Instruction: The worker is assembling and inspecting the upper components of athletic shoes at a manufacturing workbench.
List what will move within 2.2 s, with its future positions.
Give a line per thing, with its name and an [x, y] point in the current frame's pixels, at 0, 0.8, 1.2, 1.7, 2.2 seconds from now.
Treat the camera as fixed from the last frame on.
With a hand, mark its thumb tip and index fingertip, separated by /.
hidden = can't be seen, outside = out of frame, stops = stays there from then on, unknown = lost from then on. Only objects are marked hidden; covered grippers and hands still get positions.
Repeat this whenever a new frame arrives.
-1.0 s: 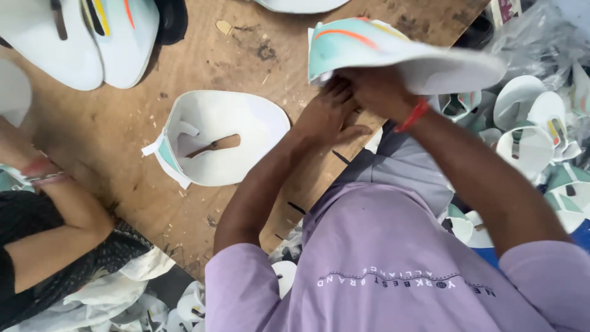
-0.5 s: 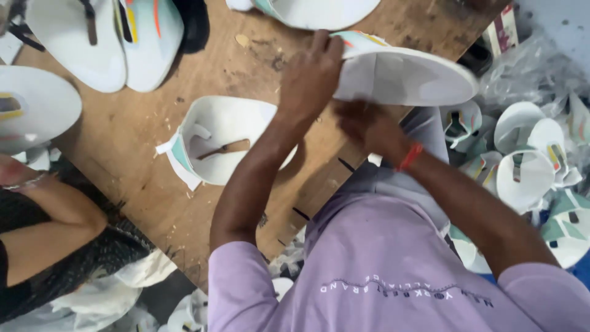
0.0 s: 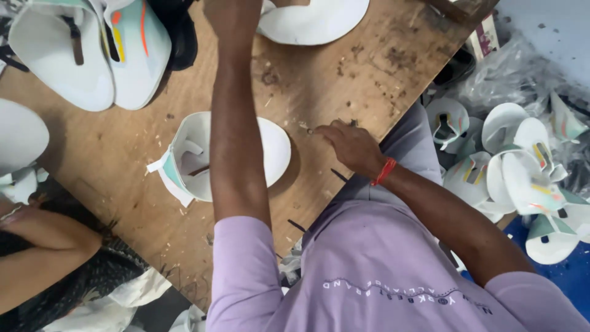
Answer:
white shoe upper with mint, orange and yellow trim: [313, 18] [390, 143] [374, 135] [340, 82] [330, 68]
left hand: [277, 10]/[264, 8] [311, 90]/[319, 81] [336, 28]/[326, 24] [345, 108]/[360, 83] [339, 62]/[338, 57]
right hand: [332, 141]/[320, 130] [432, 123]/[422, 102] [413, 103]/[385, 93] [390, 93]/[377, 77] [357, 88]/[348, 76]

